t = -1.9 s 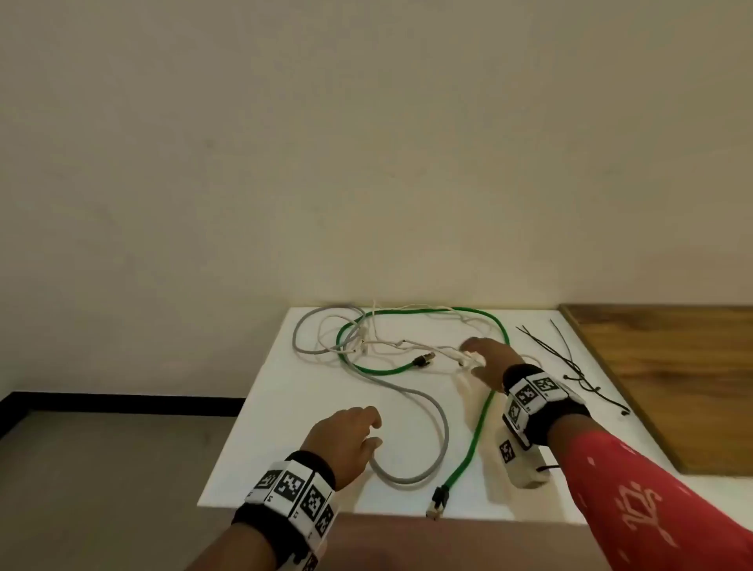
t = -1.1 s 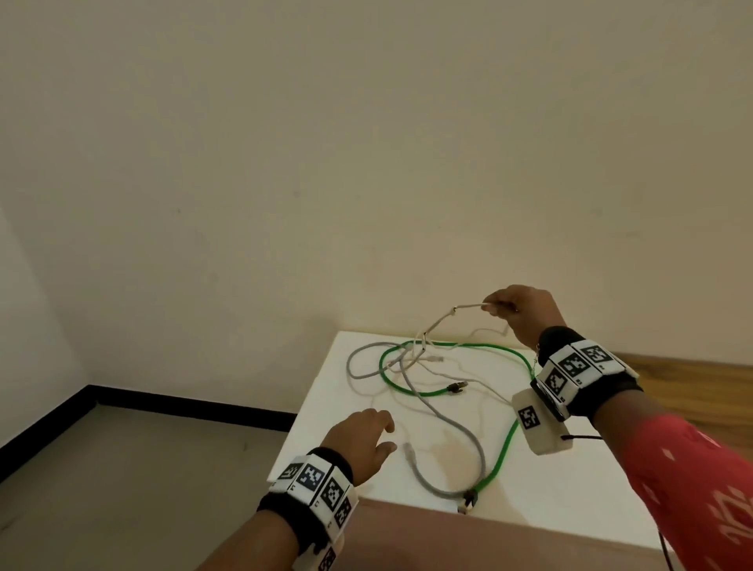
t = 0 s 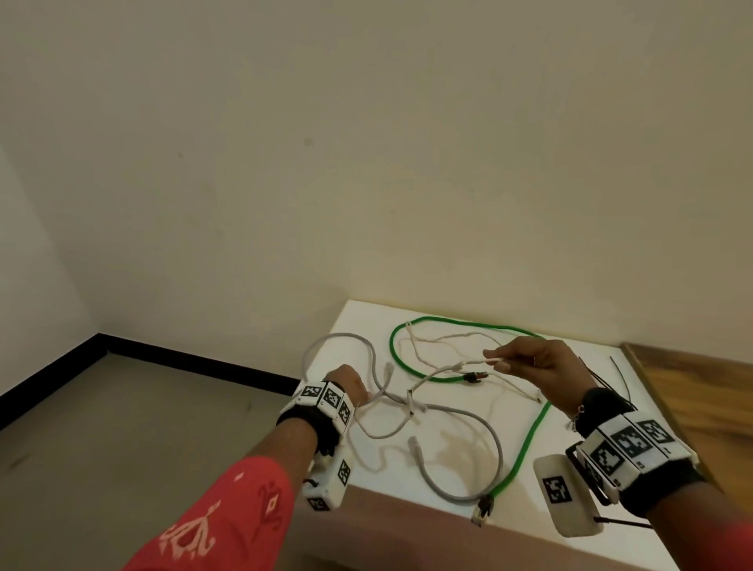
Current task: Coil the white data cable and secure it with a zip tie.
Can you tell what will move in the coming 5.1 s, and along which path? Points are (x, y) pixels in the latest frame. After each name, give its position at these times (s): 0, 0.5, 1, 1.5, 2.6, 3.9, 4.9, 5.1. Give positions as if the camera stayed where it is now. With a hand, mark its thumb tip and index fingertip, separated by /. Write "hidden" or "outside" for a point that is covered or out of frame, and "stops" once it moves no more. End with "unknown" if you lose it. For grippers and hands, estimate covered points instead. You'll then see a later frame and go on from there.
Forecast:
white data cable: (438, 371) (435, 380) (451, 370) (465, 324) (582, 494) (569, 473) (615, 487) (612, 495)
grey network cable: (400, 398) (391, 383) (428, 374) (444, 447) stops
left hand: (365, 394)/(360, 401) (348, 377)/(339, 377) (404, 338)/(403, 337) (392, 266)/(385, 271) (595, 473)/(557, 459) outside (576, 536)/(599, 483) (584, 569)/(627, 520)
right hand: (497, 366)/(486, 356) (496, 405)/(488, 403) (488, 421)/(480, 412) (539, 367)/(540, 366) outside (619, 555)/(593, 570) outside outside

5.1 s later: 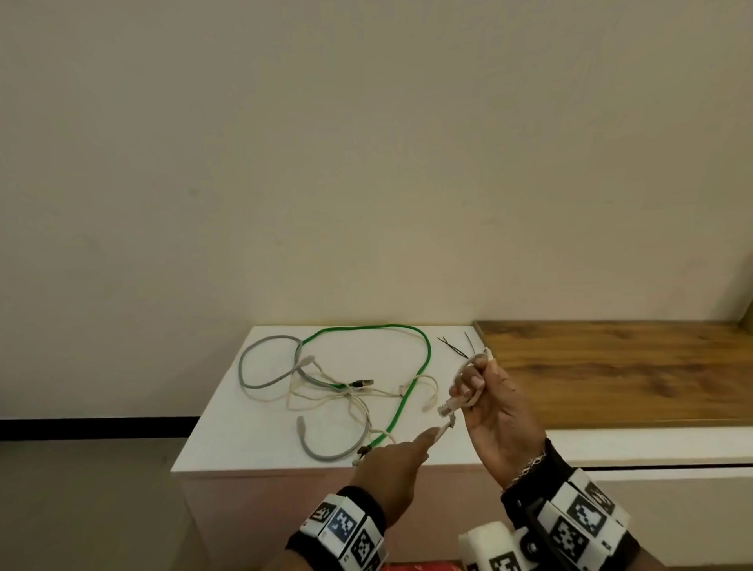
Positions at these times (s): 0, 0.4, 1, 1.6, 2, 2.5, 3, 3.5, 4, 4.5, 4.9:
white data cable: (418, 394) (407, 396) (408, 405) (426, 405) (442, 399) (457, 386) (419, 423) (423, 433) (443, 392) (445, 397) (411, 415)
left hand: (417, 451)/(439, 414) (437, 463)/(437, 471) (439, 435)/(430, 439) (392, 401)/(401, 410) (394, 429)/(411, 407) (442, 465)/(452, 434) (420, 453)/(403, 431) (389, 407)/(385, 425) (363, 439)/(373, 427) (412, 481)/(413, 472) (410, 474)/(402, 458)
right hand: (488, 357)/(477, 364) (451, 380)/(437, 379) (424, 423)/(435, 448) (452, 393)/(475, 425) (472, 359)/(468, 368) (447, 377)/(440, 396) (409, 433)/(424, 456) (437, 399)/(452, 431) (472, 360)/(474, 373) (451, 375)/(432, 393) (395, 432)/(406, 449)

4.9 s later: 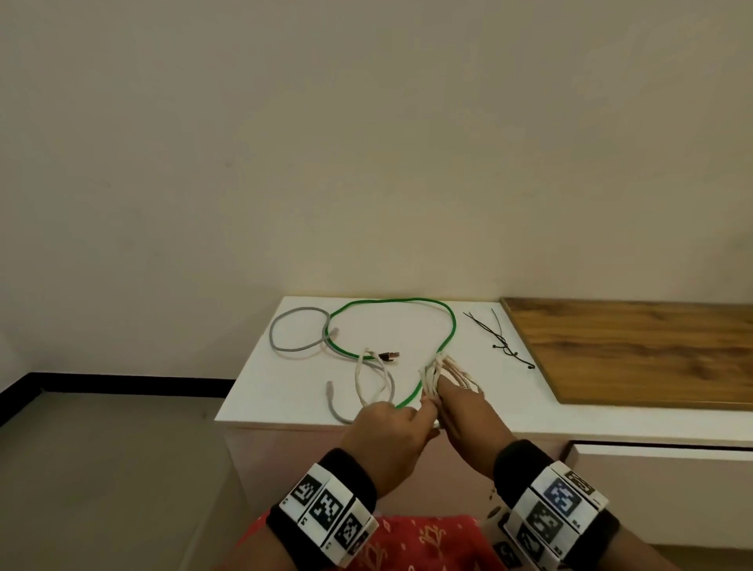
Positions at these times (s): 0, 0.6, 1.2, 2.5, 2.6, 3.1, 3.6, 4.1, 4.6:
white data cable: (438, 377) (423, 410) (443, 398) (488, 348) (493, 347) (462, 350) (424, 393) (433, 410) (437, 412)
left hand: (435, 430)/(428, 416) (374, 395)/(372, 401) (391, 372)/(383, 381) (398, 397)/(409, 406) (401, 401)/(417, 380) (441, 438)/(421, 437) (402, 406)/(378, 408) (400, 381)/(394, 383) (392, 394)/(383, 406)
right hand: (422, 392)/(432, 408) (421, 400)/(454, 438) (465, 367)/(474, 389) (513, 311)/(497, 313) (522, 310)/(504, 314) (435, 360)/(434, 380) (408, 412)/(422, 436) (441, 361)/(453, 403) (437, 365)/(457, 405)

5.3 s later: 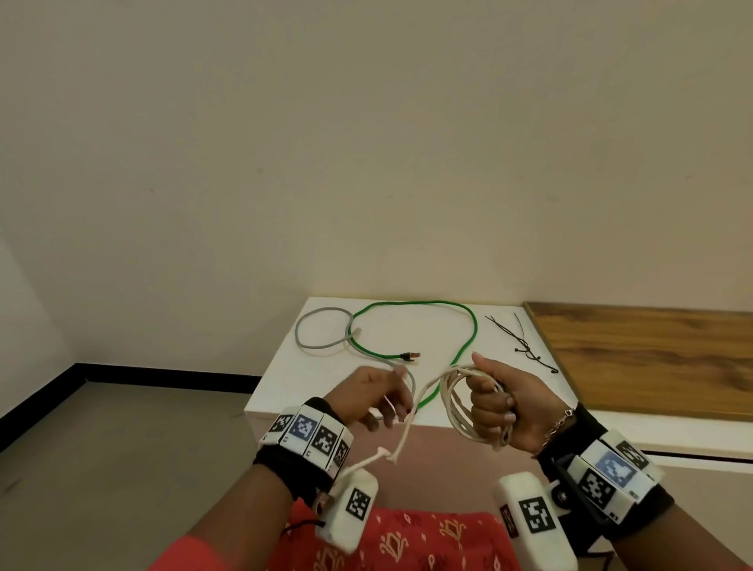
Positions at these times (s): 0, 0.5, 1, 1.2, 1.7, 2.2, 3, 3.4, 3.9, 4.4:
white data cable: (465, 404) (450, 438) (480, 423) (496, 411) (517, 389) (491, 393) (516, 359) (490, 374) (455, 431) (455, 423)
left hand: (408, 367)/(410, 401) (270, 294)/(306, 315) (196, 346)/(221, 343) (179, 351)/(205, 341) (399, 409)/(399, 439) (356, 342)/(357, 367) (455, 486)/(473, 443) (426, 473)/(432, 475) (440, 390)/(432, 390) (444, 387)/(442, 391)
right hand: (472, 352)/(492, 387) (441, 383)/(474, 420) (480, 383)/(511, 413) (500, 375)/(526, 401) (515, 341)/(540, 375) (493, 339)/(521, 376) (540, 325)/(529, 330) (478, 356)/(468, 370) (434, 392)/(446, 432) (452, 358)/(449, 409)

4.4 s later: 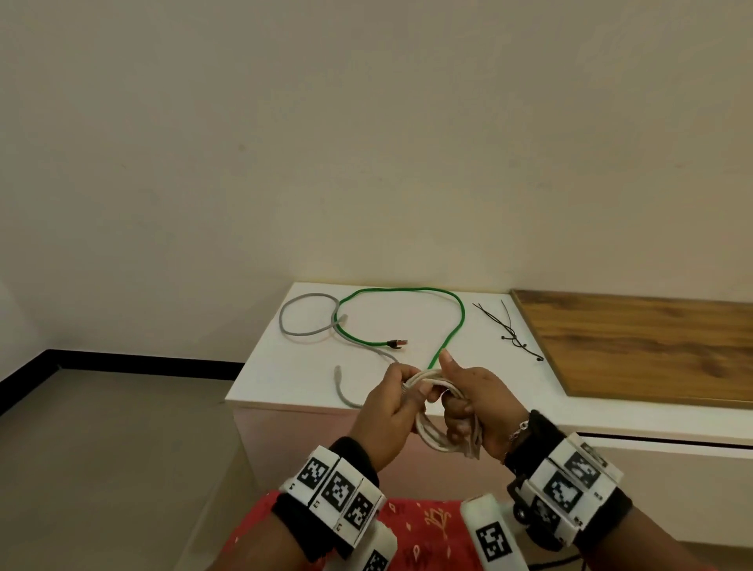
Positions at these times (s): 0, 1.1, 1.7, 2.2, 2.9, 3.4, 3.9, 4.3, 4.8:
white data cable: (441, 412) (424, 386) (417, 385) (418, 380) (424, 384) (429, 403) (428, 403) (435, 416) (437, 414)
black zip tie: (509, 332) (509, 332) (483, 289) (488, 245) (438, 290) (614, 450) (617, 457) (623, 453) (627, 457)
left hand: (430, 377)/(429, 380) (413, 358)/(415, 372) (405, 365)/(407, 379) (402, 358)/(405, 372) (406, 358)/(403, 374) (419, 373)/(418, 388) (421, 372)/(421, 386) (426, 380)/(427, 392) (432, 382)/(438, 379)
right hand: (439, 347)/(435, 398) (496, 357)/(498, 361) (533, 359)/(532, 364) (533, 302)/(536, 301) (453, 368)/(437, 370) (440, 440)/(435, 414) (438, 398)/(430, 393) (440, 402)/(434, 389) (438, 393)/(440, 387)

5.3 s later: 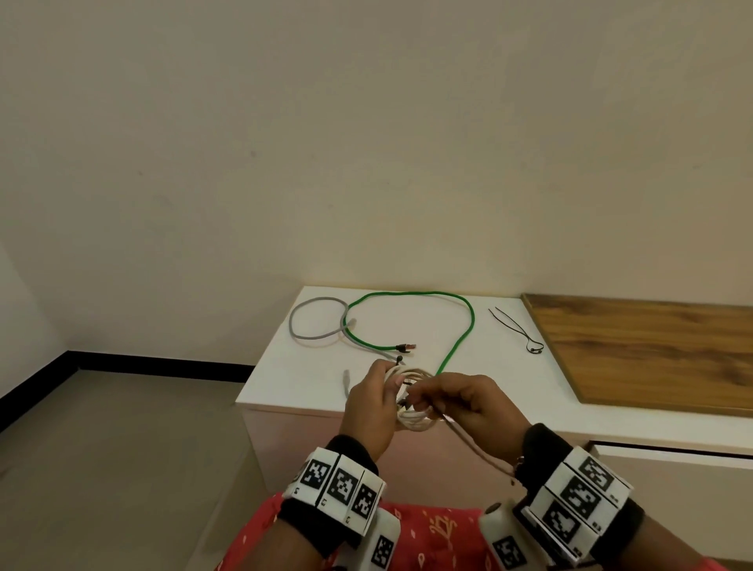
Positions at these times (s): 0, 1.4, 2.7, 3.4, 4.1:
white data cable: (414, 399) (422, 399) (432, 416) (448, 442) (445, 460)
black zip tie: (459, 433) (445, 426) (453, 431) (466, 445) (451, 388)
left hand: (396, 367)/(401, 365) (407, 362)/(416, 350) (429, 393)/(437, 374) (440, 417)/(452, 396) (443, 427)/(454, 410)
right hand: (431, 395)/(406, 391) (436, 391)/(431, 401) (438, 383)/(446, 388) (450, 369)/(450, 383) (441, 375)/(431, 389)

